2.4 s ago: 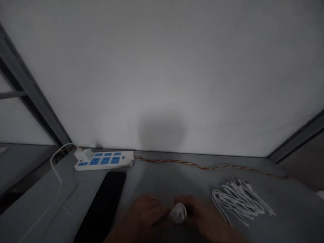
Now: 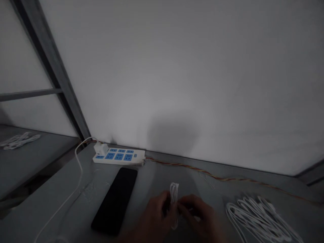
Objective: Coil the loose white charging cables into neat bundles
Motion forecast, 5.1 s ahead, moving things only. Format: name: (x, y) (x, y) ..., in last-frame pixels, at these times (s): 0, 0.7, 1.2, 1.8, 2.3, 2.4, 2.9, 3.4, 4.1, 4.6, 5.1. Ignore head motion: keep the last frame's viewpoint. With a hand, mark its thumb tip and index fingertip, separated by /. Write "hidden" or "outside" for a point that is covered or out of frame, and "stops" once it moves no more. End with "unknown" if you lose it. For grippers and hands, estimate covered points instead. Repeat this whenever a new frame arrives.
white charging cable: (174, 202) (180, 198) (180, 205) (179, 211) (184, 206) (187, 211) (185, 208) (188, 213) (180, 208) (197, 197) hidden
left hand: (175, 203)/(176, 209) (177, 204)/(177, 207) (178, 209)/(179, 211) (182, 208)/(180, 211) (180, 213)/(182, 217) (180, 215)/(183, 217) (177, 211)/(181, 217) (179, 212)/(182, 213) (183, 204)/(183, 201) (180, 205)/(179, 189) (179, 216)/(184, 214)
right hand: (176, 203)/(176, 206) (179, 205)/(175, 204) (182, 210)/(179, 211) (182, 208)/(183, 215) (183, 210)/(185, 218) (185, 207)/(184, 214) (182, 205)/(180, 215) (181, 209)/(181, 215) (186, 199)/(181, 197) (195, 197)/(190, 182) unknown

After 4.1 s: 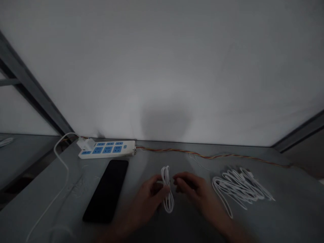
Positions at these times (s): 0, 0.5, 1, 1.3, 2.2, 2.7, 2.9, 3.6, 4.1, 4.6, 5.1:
white charging cable: (167, 190) (183, 177) hidden hidden (267, 184) stops
white charging cable: hidden hidden hidden (241, 184) (177, 195) (175, 200) (173, 201) (180, 185) (180, 182) (172, 177) (168, 182)
left hand: (172, 186)/(172, 183) (169, 187)/(169, 173) (170, 196)/(174, 194) (170, 198)/(175, 196) (166, 195)/(172, 185) unknown
right hand: (174, 181)/(170, 179) (184, 177)/(179, 164) unknown

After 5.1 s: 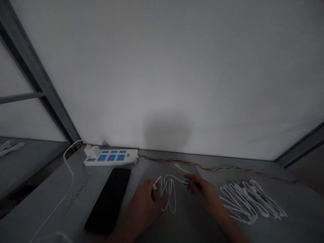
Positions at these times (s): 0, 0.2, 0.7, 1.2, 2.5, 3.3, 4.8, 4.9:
white charging cable: (169, 192) (170, 196) (166, 198) (159, 193) (162, 188) (170, 194) (174, 185) (175, 184)
left hand: (164, 191)/(159, 193) (165, 201)/(165, 198) (172, 203)/(169, 199) (161, 184)/(159, 189) (163, 191)/(163, 187) (156, 182)/(156, 182) (154, 180)/(159, 178) (155, 183)/(160, 182)
right hand: (187, 178)/(183, 175) (184, 178)/(182, 174) (169, 192)/(168, 185) (171, 199)/(166, 189) (169, 200)/(163, 188) (187, 192)/(190, 205) (185, 184)/(187, 184) (187, 184)/(186, 184)

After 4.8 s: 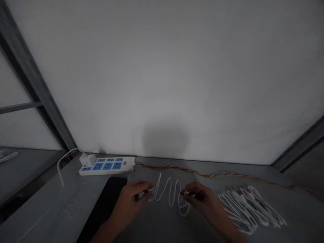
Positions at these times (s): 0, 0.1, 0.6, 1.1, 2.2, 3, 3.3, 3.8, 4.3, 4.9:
white charging cable: (171, 194) (172, 194) (172, 194) (172, 194) (171, 195) (168, 201) (168, 200) (169, 190) (162, 183) (166, 183)
left hand: (151, 190)/(155, 187) (151, 193)/(157, 191) (150, 197)/(156, 195) (150, 198)/(158, 195) (150, 196)/(155, 193) (144, 189)/(143, 193) (144, 187)/(143, 192) (142, 179)/(140, 183) (123, 167)/(127, 170) (127, 168)/(125, 171)
right hand: (182, 193)/(184, 193) (184, 192)/(183, 193) (182, 194)/(180, 193) (180, 194)/(177, 193) (179, 197)/(177, 198) (189, 189)/(189, 186) (191, 198)/(194, 196) (193, 187)/(195, 196) (197, 178)/(202, 191) (206, 174)/(208, 184)

